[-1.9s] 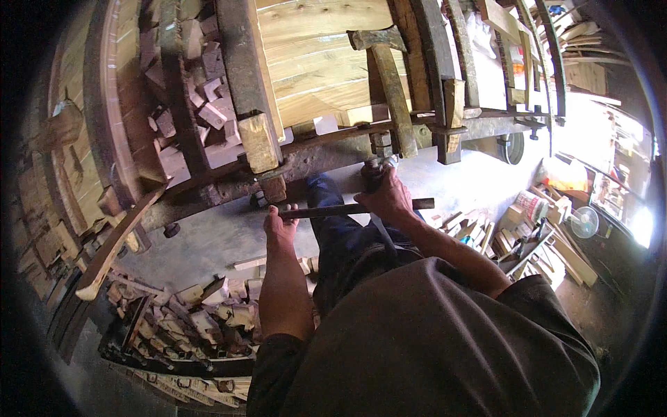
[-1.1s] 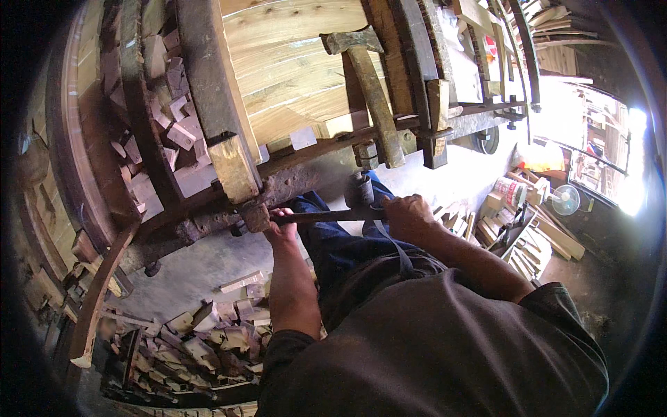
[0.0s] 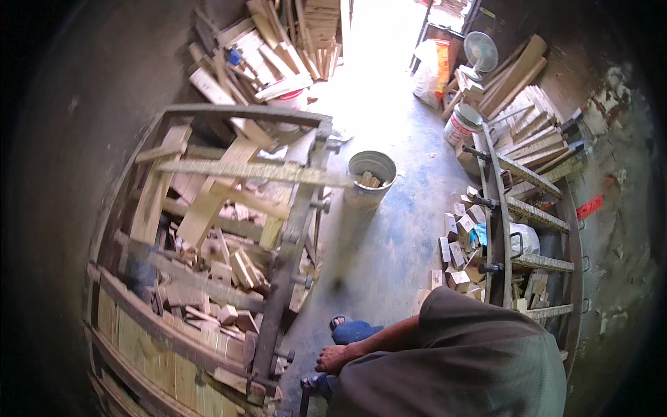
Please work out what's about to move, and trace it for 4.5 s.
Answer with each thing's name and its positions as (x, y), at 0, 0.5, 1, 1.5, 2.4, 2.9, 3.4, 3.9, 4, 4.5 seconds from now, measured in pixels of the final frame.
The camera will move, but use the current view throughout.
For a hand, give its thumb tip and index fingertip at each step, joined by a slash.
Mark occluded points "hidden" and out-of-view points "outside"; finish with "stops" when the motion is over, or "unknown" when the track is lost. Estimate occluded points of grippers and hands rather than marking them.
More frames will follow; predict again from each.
metal T-handle socket wrench: (305, 401) (333, 365) outside outside outside outside hidden hidden hidden hidden
hatchet with wooden handle: (218, 393) (218, 393) (218, 393) (213, 388) (161, 374) (50, 318) (66, 322) (81, 324) (63, 316) (77, 308)
flat rectangular wooden block: hidden hidden (147, 357) (147, 357) (179, 383) stops
left hand: (284, 369)/(290, 373) (279, 360)/(284, 364) outside outside outside outside outside outside outside outside
right hand: (329, 372)/(322, 367) (321, 339)/(316, 336) (251, 395)/(241, 384) (231, 394)/(233, 389) (177, 375)/(164, 365) (59, 337)/(52, 324) (75, 333)/(73, 320) (97, 334)/(93, 323) (71, 328)/(67, 319) (89, 320)/(88, 309)

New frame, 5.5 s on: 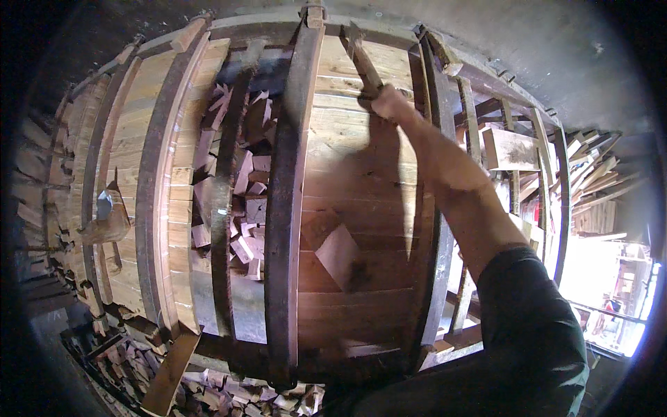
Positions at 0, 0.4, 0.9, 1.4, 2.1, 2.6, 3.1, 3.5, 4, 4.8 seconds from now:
metal T-handle socket wrench: hidden hidden (329, 400) (321, 409) (348, 416) (358, 409) outside outside (386, 404) (383, 388)
hatchet with wooden handle: (364, 63) (382, 123) (377, 204) (398, 234) stops
steel clamp bolt: (356, 364) (356, 364) (356, 364) (360, 371) (368, 383) (361, 377) (360, 389) (367, 392) (377, 384) (359, 371)
left hand: (279, 374)/(284, 379) (282, 413)/outside (275, 413)/(281, 416) (275, 411)/(285, 414) outside outside outside outside (402, 414)/(403, 409) (374, 386)/(370, 380)
right hand: (371, 98)/(383, 100) (393, 165)/(398, 155) (391, 249)/(399, 238) (326, 397)/(313, 387) outside/(330, 413) (361, 412)/(353, 409) outside outside (435, 407)/(436, 405) (419, 384)/(418, 385)

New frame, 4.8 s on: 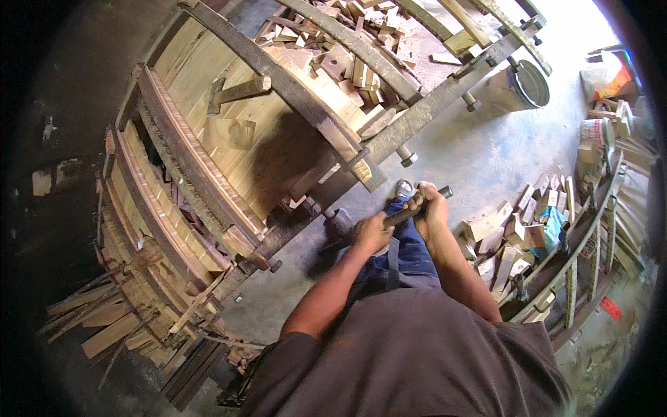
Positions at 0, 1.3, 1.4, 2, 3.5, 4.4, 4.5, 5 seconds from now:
metal T-handle socket wrench: (394, 219) (399, 213) (401, 211) (416, 209) (410, 211) (415, 204) (413, 207) (437, 179)
steel clamp bolt: (406, 156) (402, 154) (401, 154) (410, 168) hidden (408, 158) (406, 161) (411, 138)
left hand: (395, 226)/(387, 222) (355, 259)/(347, 244) (356, 256)/(348, 242) (393, 220)/(387, 213) (365, 245)/(356, 242) (370, 254)/(360, 253) (367, 256)/(359, 256) (463, 227)/(451, 222)
right hand: (423, 186)/(423, 189) (434, 175)/(439, 175) (433, 175)/(439, 174) (428, 196)/(438, 197) (441, 181)/(447, 179) (381, 239)/(376, 230) (370, 252)/(367, 245) (424, 250)/(414, 247)

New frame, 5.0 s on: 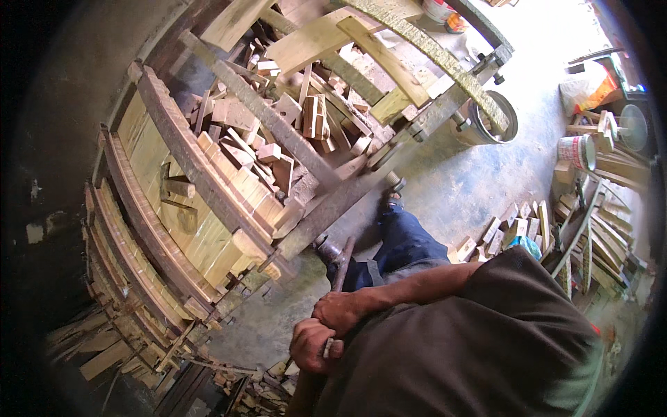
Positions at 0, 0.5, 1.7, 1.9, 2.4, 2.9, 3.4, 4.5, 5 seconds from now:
metal T-handle socket wrench: (339, 278) (393, 247) (382, 247) (396, 243) (373, 274) (351, 266) (350, 263) (325, 285) (332, 298)
steel clamp bolt: (316, 240) (344, 226) (323, 243) (321, 245) (321, 245) (333, 229) hidden (316, 239) (320, 244)
left hand: (338, 338)/(331, 331) (440, 238)/(438, 233) (429, 231)/(428, 225) (429, 240)/(431, 233) (356, 311)/(354, 305) (307, 289)/(315, 282) (300, 282)/(302, 281) (273, 343)/(282, 342) (295, 341)/(301, 341)
right hand: (331, 333)/(324, 328) (406, 229)/(401, 223) (402, 231)/(387, 230) (409, 235)/(392, 235) (397, 219)/(380, 219) (359, 251)/(361, 249) (357, 261)/(358, 251) (321, 314)/(305, 310) (336, 278)/(325, 272)

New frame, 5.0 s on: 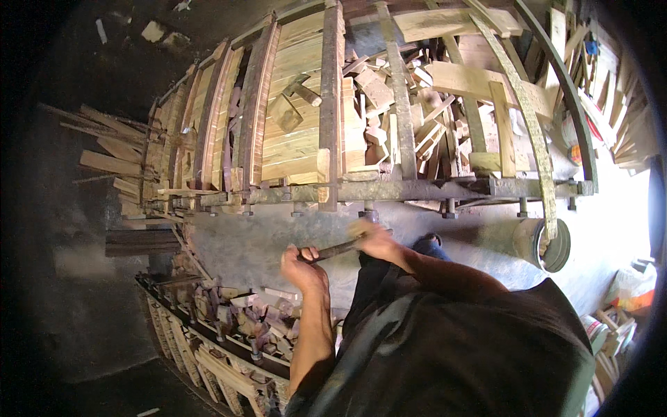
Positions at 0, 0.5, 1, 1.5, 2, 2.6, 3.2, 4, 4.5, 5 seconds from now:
metal T-handle socket wrench: (342, 248) (321, 278) (284, 250) (299, 251) (269, 242) (297, 251) (303, 249) (284, 245) (287, 239) (268, 238)
steel clamp bolt: (287, 194) (287, 194) (287, 194) (287, 194) (287, 194) (287, 194) (287, 194) (287, 194) (290, 207) (283, 198)
left hand: (292, 249)/(296, 253) (263, 265)/(266, 272) (238, 249)/(240, 251) (267, 248)/(272, 248) (227, 238)/(229, 242) (271, 245)/(273, 245) (272, 244)/(271, 247) (226, 248)/(231, 248) (217, 250)/(225, 248) (217, 253)/(227, 243)
right hand: (356, 242)/(351, 232) (354, 258)/(355, 255) (308, 232)/(306, 228) (303, 237)/(316, 231) (299, 236)/(304, 228) (300, 233)/(315, 231) (321, 250)/(330, 241) (325, 248)/(322, 241) (259, 253)/(255, 244) (221, 262)/(233, 264)

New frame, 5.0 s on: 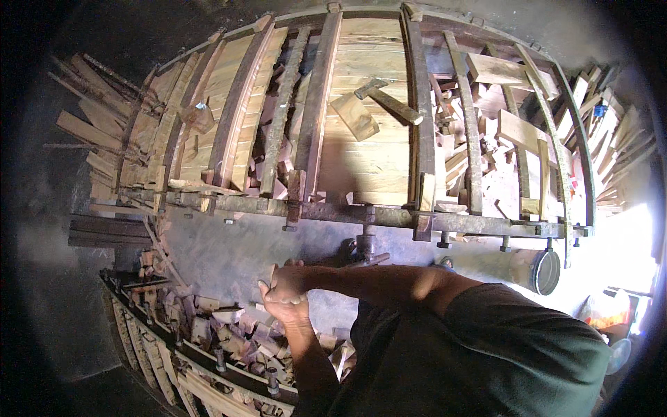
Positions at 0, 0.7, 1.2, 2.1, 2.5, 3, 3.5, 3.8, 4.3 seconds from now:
metal T-handle socket wrench: (339, 266) (366, 270) (364, 274) (423, 284) (409, 278) (408, 288) (415, 286) (423, 281) (422, 283)
steel clamp bolt: (369, 220) (382, 236) (374, 229) (362, 216) stops
steel clamp bolt: (444, 240) (444, 240) (444, 240) (444, 240) (444, 240) (435, 250) hidden hidden hidden
left hand: (258, 283)/(278, 270) (296, 292)/(305, 280) (375, 285)/(364, 280) (402, 270)/(404, 286) (349, 259)/(355, 269) (343, 272)/(347, 274) (364, 268)/(372, 265) (372, 260)/(382, 257) (370, 259)/(378, 257)
right hand: (270, 297)/(285, 297) (317, 312)/(319, 305) (371, 242)/(373, 249) (438, 273)/(426, 271) (440, 272)/(436, 271) (441, 277)/(440, 277) stops

